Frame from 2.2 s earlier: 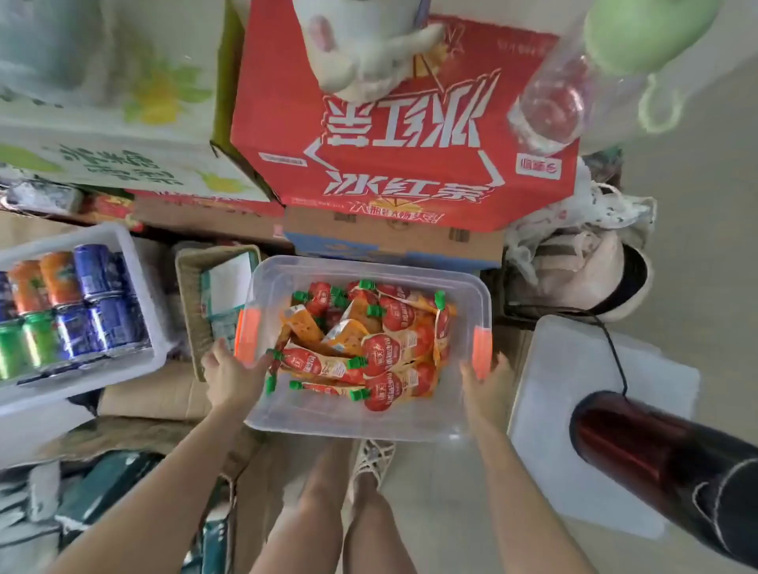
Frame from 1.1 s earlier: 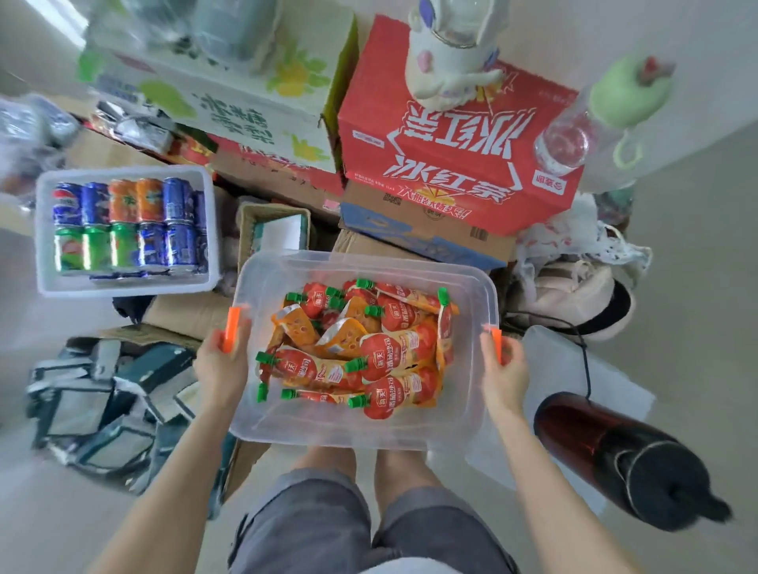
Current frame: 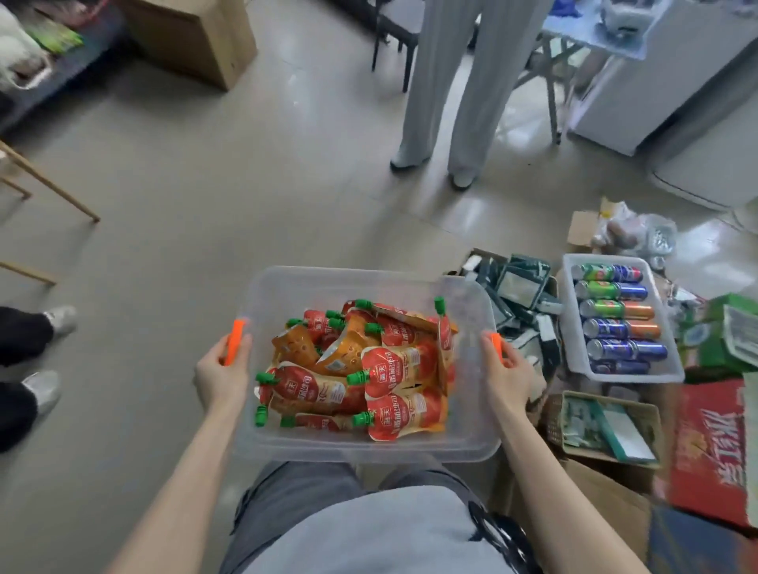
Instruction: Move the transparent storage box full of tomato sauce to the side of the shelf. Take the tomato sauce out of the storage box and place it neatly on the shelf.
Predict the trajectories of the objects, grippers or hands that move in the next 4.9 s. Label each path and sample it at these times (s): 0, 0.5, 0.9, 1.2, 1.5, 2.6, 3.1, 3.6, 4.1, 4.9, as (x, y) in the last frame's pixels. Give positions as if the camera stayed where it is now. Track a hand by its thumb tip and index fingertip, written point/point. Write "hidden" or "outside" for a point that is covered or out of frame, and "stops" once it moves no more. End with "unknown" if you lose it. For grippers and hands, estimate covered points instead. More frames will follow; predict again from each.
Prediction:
transparent storage box with orange latches: (367, 365) (246, 230) (169, 128) (103, 71) (44, 5) outside outside outside outside outside
tomato sauce pouch with green cap: (345, 352) (345, 352) (345, 352) (345, 352) (345, 352) (345, 352) (345, 352) (345, 352) (345, 352) outside
tomato sauce pouch with green cap: (445, 347) (445, 347) (445, 347) (445, 347) (445, 347) (445, 347) (445, 347) (445, 347) (445, 347) outside
left hand: (244, 331)/(244, 332) (119, 238)/(129, 248) (49, 150)/(58, 160) outside/(2, 95) outside outside outside outside outside outside
right hand: (483, 335)/(484, 335) (324, 158)/(337, 163) (228, 52)/(241, 60) (159, 0)/(176, 14) outside outside outside outside outside outside

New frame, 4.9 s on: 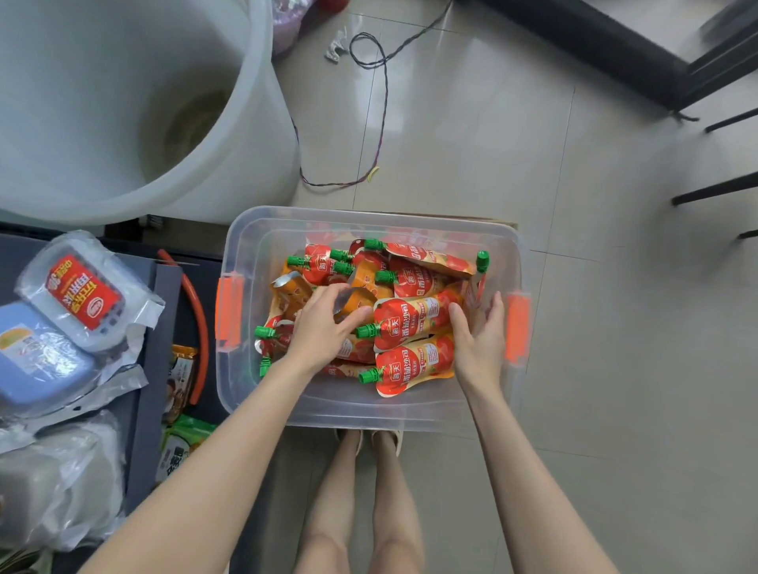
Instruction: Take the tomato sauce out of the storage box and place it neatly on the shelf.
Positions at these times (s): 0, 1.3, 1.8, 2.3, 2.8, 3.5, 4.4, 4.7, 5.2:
tomato sauce pouch with green cap: (359, 296) (308, 366) outside hidden hidden hidden hidden hidden hidden
tomato sauce pouch with green cap: (474, 296) (387, 366) outside hidden hidden hidden hidden hidden hidden
left hand: (368, 303)/(351, 282) (299, 353)/(302, 351) outside/(267, 515) unknown
right hand: (451, 300)/(491, 287) (378, 347)/(386, 344) (336, 534)/(343, 470) unknown

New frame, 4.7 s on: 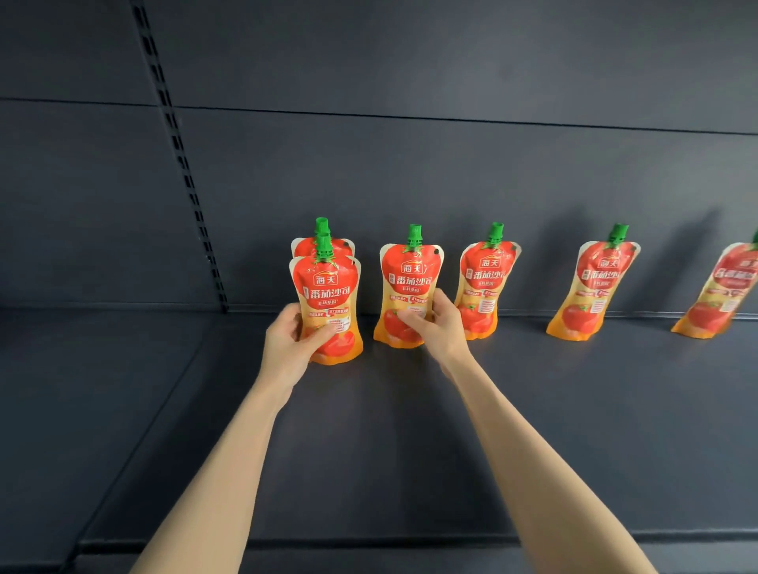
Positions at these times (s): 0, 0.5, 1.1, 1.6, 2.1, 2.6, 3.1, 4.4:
tomato sauce pouch with green cap: (328, 308) (326, 306) (324, 306) (320, 286) stops
tomato sauce pouch with green cap: (406, 295) (404, 289) (404, 290) (404, 274) stops
left hand: (337, 323)/(324, 305) (335, 327)/(320, 312) (333, 333)/(310, 312) (449, 409)/(448, 377) outside outside outside outside
right hand: (400, 308)/(409, 293) (400, 319)/(417, 301) (402, 324)/(424, 300) (559, 424)/(560, 404) outside outside outside outside

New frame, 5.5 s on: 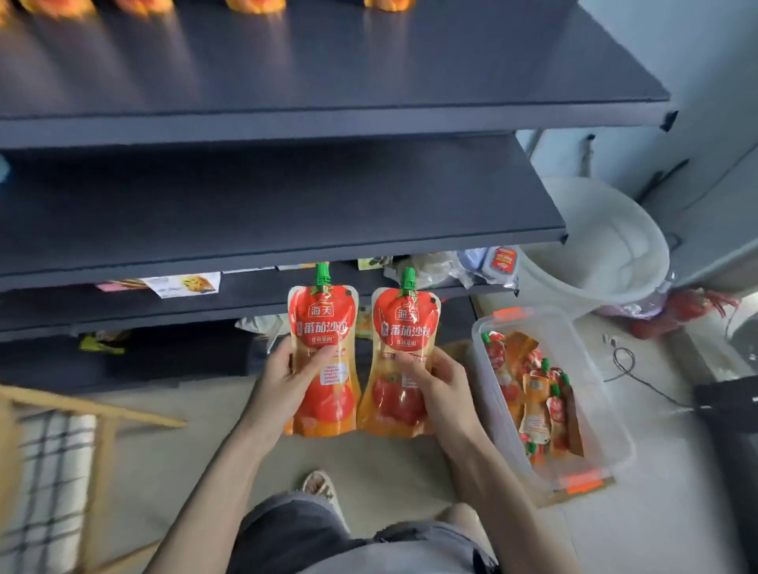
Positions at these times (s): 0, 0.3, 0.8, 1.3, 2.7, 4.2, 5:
tomato sauce pouch with green cap: (323, 359) (120, 279) outside outside outside hidden hidden
tomato sauce pouch with green cap: (400, 361) (243, 270) (44, 38) outside outside hidden hidden
left hand: (334, 347)/(332, 335) (140, 269)/(149, 258) outside outside outside (475, 401)/(483, 399) (558, 395)/(554, 392)
right hand: (397, 356)/(393, 355) (242, 262)/(239, 260) (39, 26)/(45, 27) outside outside (521, 475)/(524, 466) (596, 414)/(589, 415)

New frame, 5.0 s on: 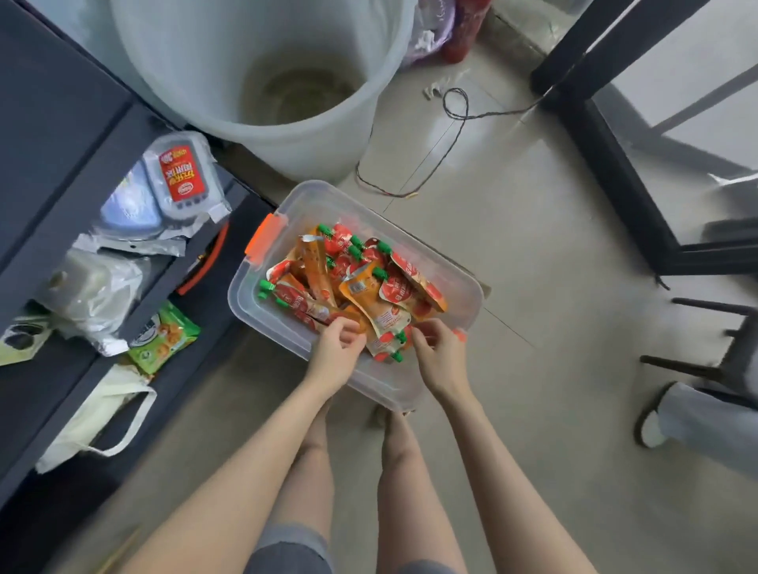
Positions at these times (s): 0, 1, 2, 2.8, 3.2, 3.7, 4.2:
tomato sauce pouch with green cap: hidden (375, 301) (297, 500) hidden hidden hidden hidden
tomato sauce pouch with green cap: (417, 279) (394, 289) (364, 461) outside hidden hidden hidden
left hand: (364, 334)/(360, 329) (360, 289)/(367, 296) (305, 493)/(301, 464) unknown
right hand: (413, 326)/(409, 326) (390, 291)/(405, 296) (352, 472)/(353, 455) outside unknown

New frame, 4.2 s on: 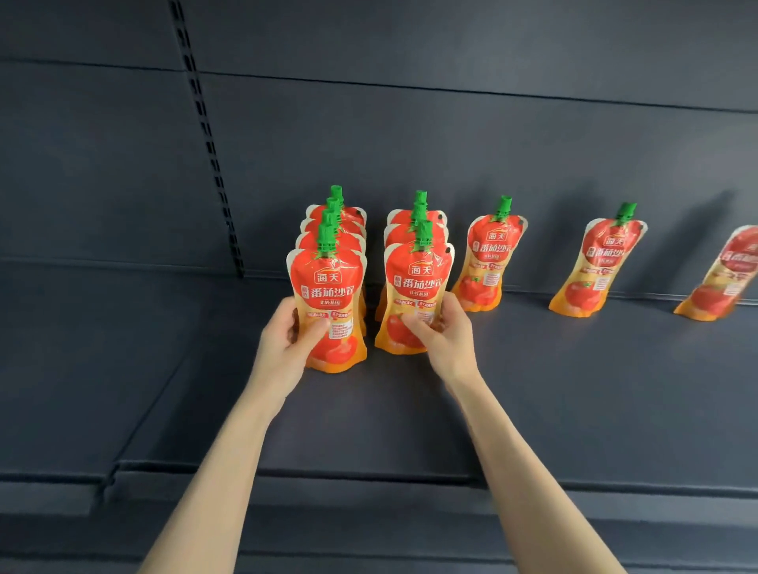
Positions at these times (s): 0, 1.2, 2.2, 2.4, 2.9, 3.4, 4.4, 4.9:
left hand: (329, 317)/(325, 299) (322, 348)/(296, 315) outside outside outside outside outside outside
right hand: (403, 313)/(417, 297) (409, 334)/(436, 307) outside outside outside outside outside outside

